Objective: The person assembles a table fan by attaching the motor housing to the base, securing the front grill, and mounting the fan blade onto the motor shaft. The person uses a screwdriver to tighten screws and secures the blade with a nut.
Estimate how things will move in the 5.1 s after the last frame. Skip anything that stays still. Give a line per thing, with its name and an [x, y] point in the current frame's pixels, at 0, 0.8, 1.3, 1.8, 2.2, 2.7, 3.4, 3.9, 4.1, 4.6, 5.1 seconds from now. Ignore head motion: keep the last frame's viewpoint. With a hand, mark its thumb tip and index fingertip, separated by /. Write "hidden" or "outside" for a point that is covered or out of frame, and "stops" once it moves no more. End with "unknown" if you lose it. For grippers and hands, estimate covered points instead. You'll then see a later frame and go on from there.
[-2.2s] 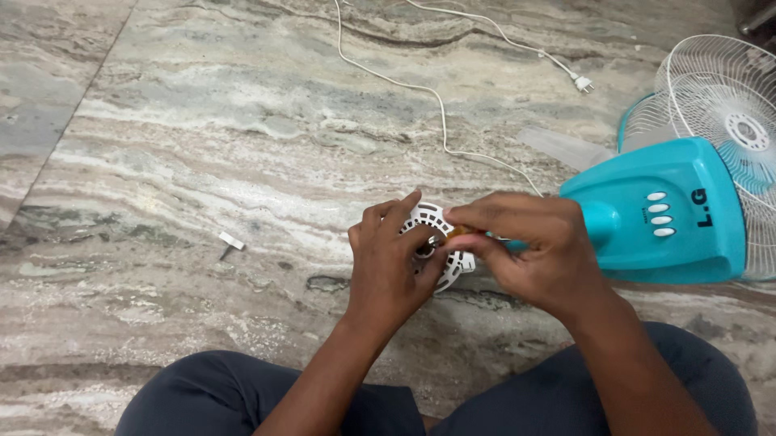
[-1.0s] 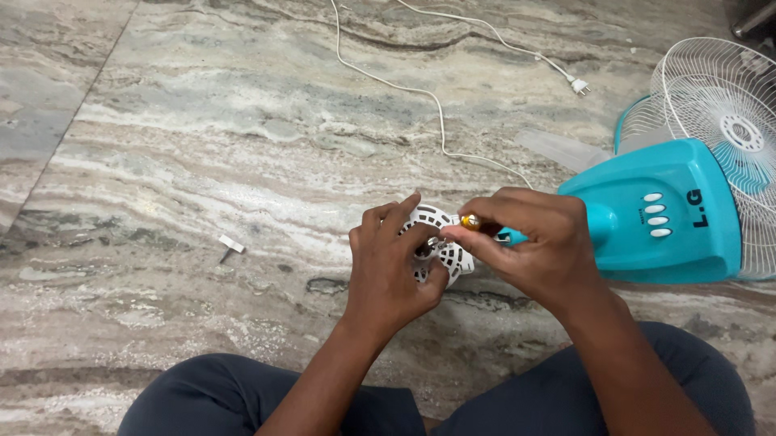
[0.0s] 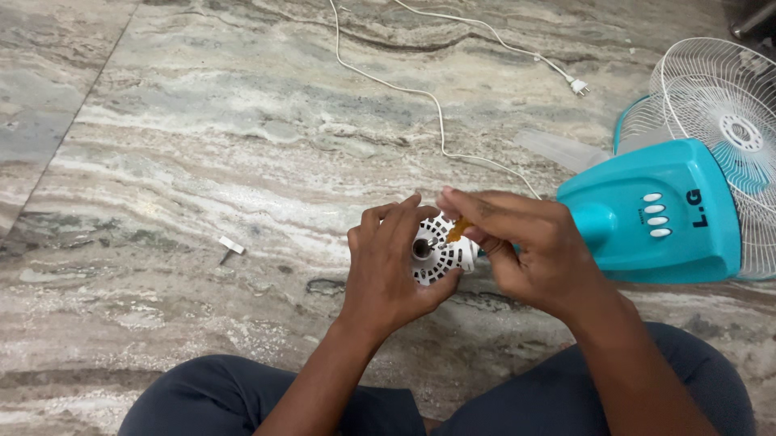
screwdriver with amber handle: [458, 229] [468, 219] [456, 232] [465, 215] [458, 226] [464, 218] [462, 226] [455, 221] [462, 218] [466, 222] [459, 214]
left hand: [455, 275]/[431, 209] [463, 284]/[436, 220] [462, 284]/[438, 223] [463, 284]/[439, 233] [464, 282]/[439, 236] [462, 285]/[439, 236] [441, 307]/[430, 196] stops
right hand: [464, 232]/[445, 195] [453, 234]/[464, 207] [460, 230]/[447, 202] [452, 227]/[447, 183] [483, 223]/[448, 202] [458, 210]/[470, 190] [466, 223]/[455, 205] [440, 242]/[435, 189] [453, 229]/[445, 197] [447, 236]/[453, 212] [436, 223]/[448, 192]

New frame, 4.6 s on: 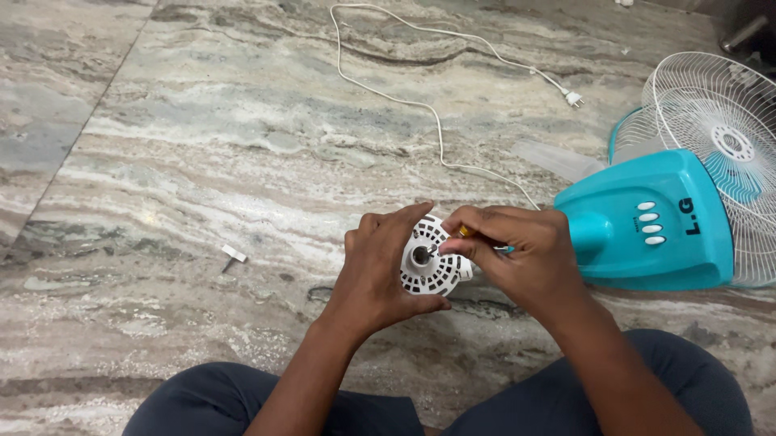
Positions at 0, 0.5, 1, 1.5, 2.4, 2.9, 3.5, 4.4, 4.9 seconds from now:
screwdriver with amber handle: [463, 231] [456, 223] [462, 232] [463, 225] [463, 219] [498, 213] [488, 225] [491, 210] [491, 210]
left hand: [443, 314]/[429, 207] [444, 314]/[430, 210] [443, 314]/[429, 210] [442, 316]/[428, 211] [430, 326]/[427, 205] [421, 313]/[422, 204] [430, 326]/[414, 203] [295, 239]/[291, 224] [241, 252]/[222, 226]
right hand: [446, 245]/[451, 221] [434, 232]/[446, 202] [465, 232]/[453, 217] [452, 220]/[457, 204] [446, 210]/[457, 210] [464, 211]/[478, 208] [458, 231]/[465, 217] [459, 215]/[465, 207] [461, 216]/[467, 208]

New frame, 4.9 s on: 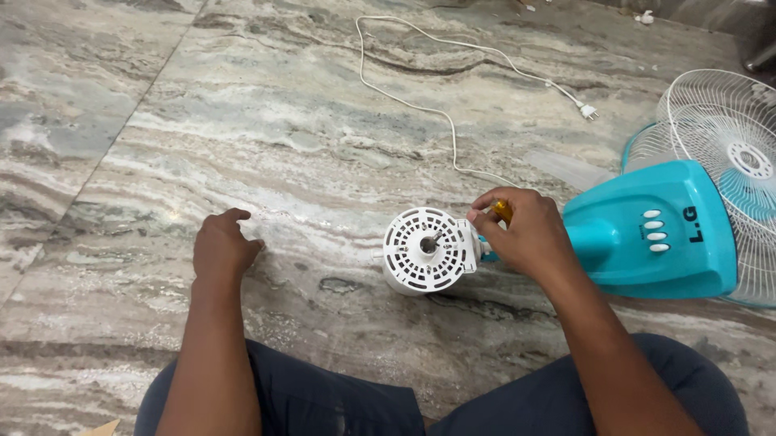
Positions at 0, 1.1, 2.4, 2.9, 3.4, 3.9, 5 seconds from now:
teal table fan body with white motor housing: [589, 243] [591, 236] [563, 227] [565, 236] stops
screwdriver with amber handle: [501, 211] [495, 209] [518, 199] [512, 203] [513, 207] [509, 214] [507, 211]
bolt with white plastic knob: hidden [424, 201] [494, 213] [494, 221] [497, 226] stops
left hand: [264, 243]/[248, 218] [412, 213]/[400, 157] [417, 302]/[415, 225] [406, 303]/[427, 248] [399, 297]/[438, 243] stops
right hand: [471, 216]/[477, 209] [452, 214]/[441, 189] [492, 222]/[497, 218] [492, 231]/[495, 223] [498, 236]/[499, 226] [503, 243]/[495, 230] [491, 228]/[489, 227]

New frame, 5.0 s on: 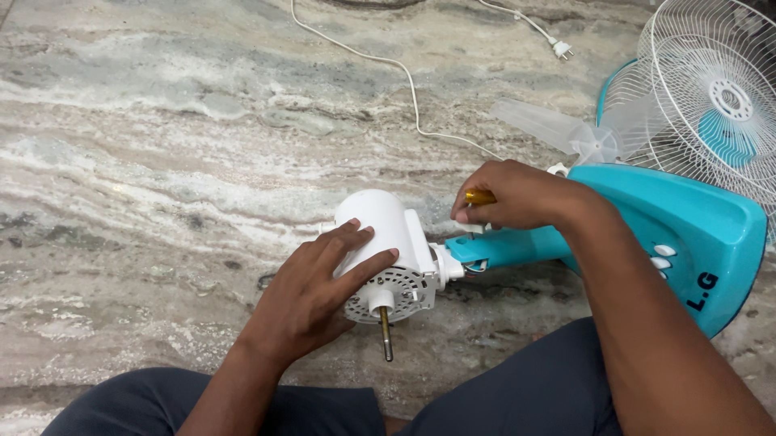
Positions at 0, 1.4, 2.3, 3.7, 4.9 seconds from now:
teal table fan body with white motor housing: [548, 243] [549, 244] [543, 246] [521, 251] [514, 258]
screwdriver with amber handle: [480, 197] [483, 196] [473, 198] [455, 186] [438, 190]
bolt with white plastic knob: [470, 228] [467, 225] [464, 230] [429, 204] [419, 212]
left hand: [349, 314]/[396, 252] [350, 320]/[395, 252] [355, 325]/[396, 252] [324, 288]/[337, 219] [335, 297]/[339, 226]
right hand: [462, 221]/[459, 216] [467, 228]/[471, 216] [463, 237]/[474, 223] [427, 200]/[431, 190] [416, 217]/[426, 205]

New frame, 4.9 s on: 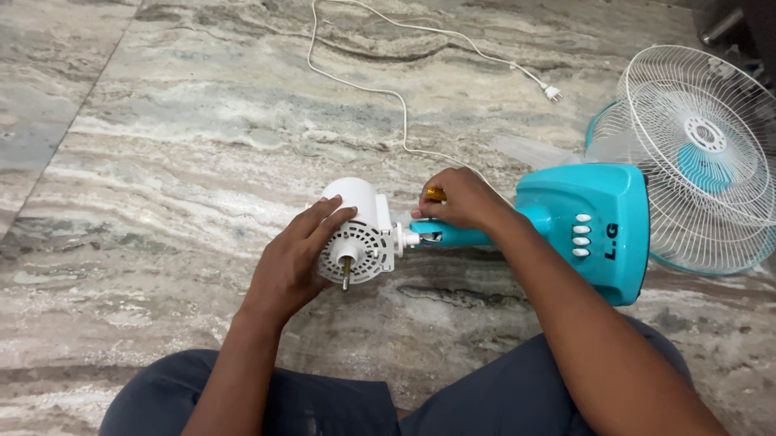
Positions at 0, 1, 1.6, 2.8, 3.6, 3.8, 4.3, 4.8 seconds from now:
screwdriver with amber handle: [435, 195] [455, 190] [436, 197] [434, 199] [442, 197] [450, 193] [441, 199] [442, 198]
right hand: [417, 216]/[426, 208] [441, 217]/[435, 205] [416, 221]/[434, 212] [428, 211]/[416, 193] [417, 210]/[416, 191] [431, 209]/[422, 202] [433, 214]/[414, 203] [423, 215]/[430, 211]

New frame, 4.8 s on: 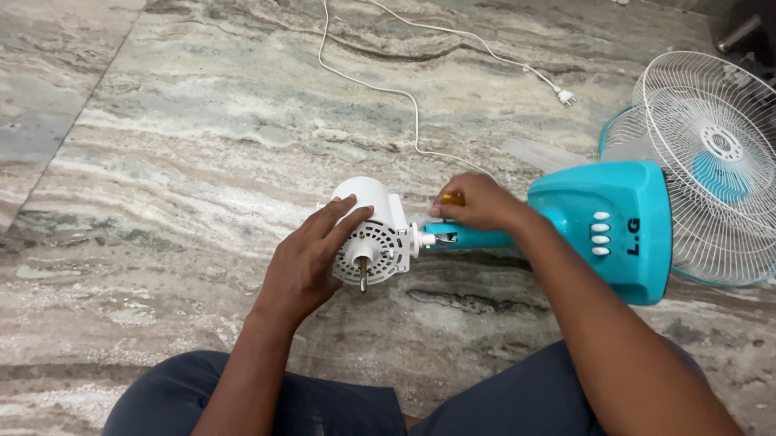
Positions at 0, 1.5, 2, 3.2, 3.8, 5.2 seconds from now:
right hand: [432, 215]/[439, 211] [451, 214]/[440, 207] [438, 219]/[441, 215] [425, 213]/[438, 207] [428, 212]/[429, 205] [428, 222]/[445, 213]

